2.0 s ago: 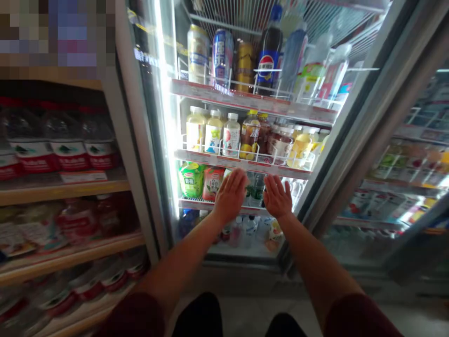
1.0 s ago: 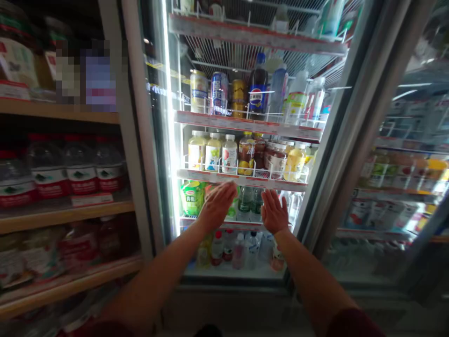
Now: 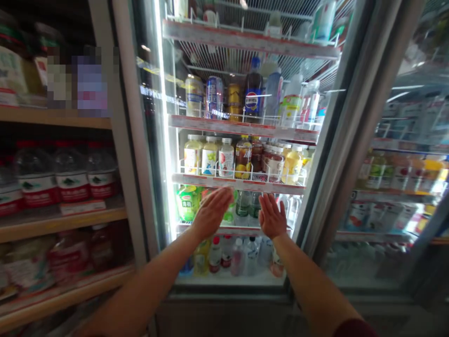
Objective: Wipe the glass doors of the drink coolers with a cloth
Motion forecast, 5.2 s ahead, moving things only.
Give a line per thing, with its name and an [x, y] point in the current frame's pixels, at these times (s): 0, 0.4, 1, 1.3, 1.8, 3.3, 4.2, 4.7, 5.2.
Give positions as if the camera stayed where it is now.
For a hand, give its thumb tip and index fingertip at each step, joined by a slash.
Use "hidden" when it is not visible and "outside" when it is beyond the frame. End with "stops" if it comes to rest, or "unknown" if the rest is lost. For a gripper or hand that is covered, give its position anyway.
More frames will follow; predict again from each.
small pale cloth: [227, 195] [220, 169] [251, 201] [227, 163] [232, 179] [254, 202] [239, 198] [279, 207] [282, 232]
left hand: [219, 202]/[231, 191] [222, 188]/[231, 173] [242, 206]/[258, 198] [233, 185]/[240, 168] [230, 194]/[242, 181] [249, 199]/[245, 178] [218, 204]/[217, 189] stops
right hand: [261, 210]/[261, 196] [261, 210]/[261, 197] [261, 211]/[261, 198] [261, 211]/[261, 198] [260, 211]/[261, 198] [256, 208]/[257, 190] [247, 208]/[241, 194] [277, 213]/[283, 200] [276, 239]/[282, 227]

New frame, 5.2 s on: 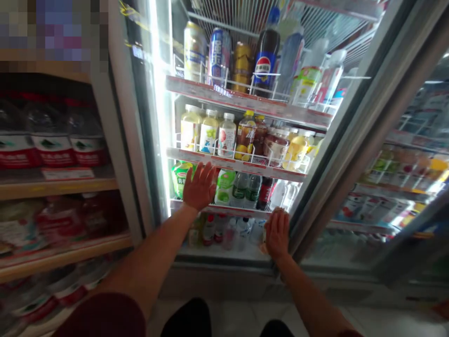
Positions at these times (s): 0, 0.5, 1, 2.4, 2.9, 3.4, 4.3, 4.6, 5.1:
small pale cloth: [276, 215] [234, 215] [229, 186] [211, 128] [261, 144] [264, 194] [191, 222] [195, 205] [213, 165]
right hand: [269, 221]/[277, 211] [246, 223]/[233, 214] [234, 198]/[228, 185] [220, 156]/[204, 137] [252, 174]/[246, 156] [276, 205]/[266, 197] [203, 232]/[188, 223] [207, 214]/[193, 207] [218, 183]/[209, 167]

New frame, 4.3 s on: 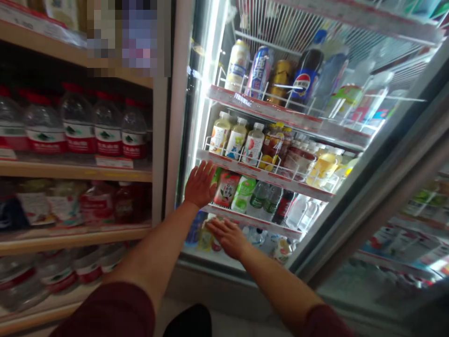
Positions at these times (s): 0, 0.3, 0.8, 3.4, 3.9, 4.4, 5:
small pale cloth: [210, 224] [218, 208] [242, 170] hidden [206, 173] [203, 207] [222, 185]
right hand: [220, 236]/[207, 224] [227, 218]/[216, 209] [245, 189]/[240, 172] unknown

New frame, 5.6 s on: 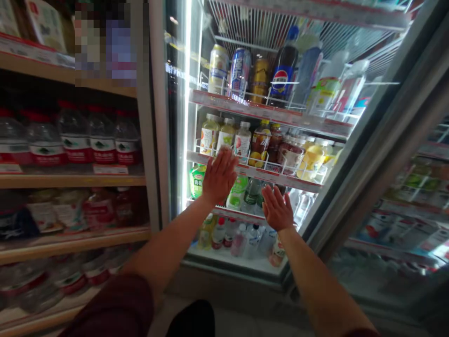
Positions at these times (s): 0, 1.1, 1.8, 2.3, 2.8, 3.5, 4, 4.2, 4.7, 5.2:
small pale cloth: [225, 154] [202, 134] [254, 168] [192, 161] [202, 196] [242, 185] [289, 160] [290, 197] [258, 225] [238, 188]
left hand: [235, 180]/[238, 163] [223, 163]/[219, 142] [253, 189]/[262, 173] [203, 181]/[204, 164] [215, 209]/[209, 193] [220, 187]/[217, 168] stops
right hand: [263, 202]/[263, 190] [261, 205]/[263, 192] [261, 205]/[263, 192] [261, 206]/[263, 192] [261, 206]/[263, 192] [251, 199]/[240, 183] [281, 180]/[291, 162] [284, 208]/[292, 194] [262, 235]/[257, 221] [238, 203]/[236, 184]

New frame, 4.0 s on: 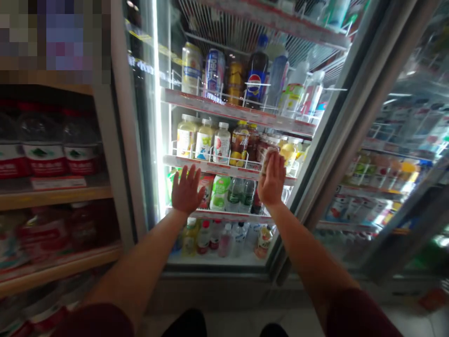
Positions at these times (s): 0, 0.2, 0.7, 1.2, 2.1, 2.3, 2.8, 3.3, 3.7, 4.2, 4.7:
small pale cloth: [268, 159] [271, 193] [243, 223] [222, 189] [243, 137] [226, 184] [237, 182] [242, 192] [253, 212] [240, 217] [228, 183]
right hand: [262, 177]/[270, 160] [266, 203]/[273, 190] [248, 232]/[242, 219] [223, 204]/[219, 186] [235, 157]/[238, 138] [238, 188]/[224, 179] [249, 188]/[236, 179] [253, 201]/[244, 192] [260, 218]/[252, 209] [251, 220]/[239, 214] [237, 193]/[229, 179]

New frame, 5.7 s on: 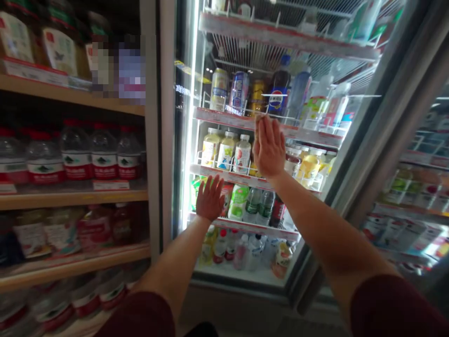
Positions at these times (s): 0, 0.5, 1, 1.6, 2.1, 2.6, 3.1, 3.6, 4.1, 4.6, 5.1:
small pale cloth: [262, 124] [230, 161] [243, 193] [285, 175] [289, 176] [240, 209] [252, 214] [285, 228] [305, 221] [281, 186] [234, 187]
right hand: [252, 152]/[252, 130] [245, 171]/[235, 156] [257, 201]/[245, 190] [272, 197]/[276, 182] [277, 198]/[281, 183] [243, 228]/[234, 215] [254, 234]/[246, 220] [276, 239]/[286, 228] [291, 227]/[308, 217] [273, 202]/[279, 187] [245, 196]/[238, 182]

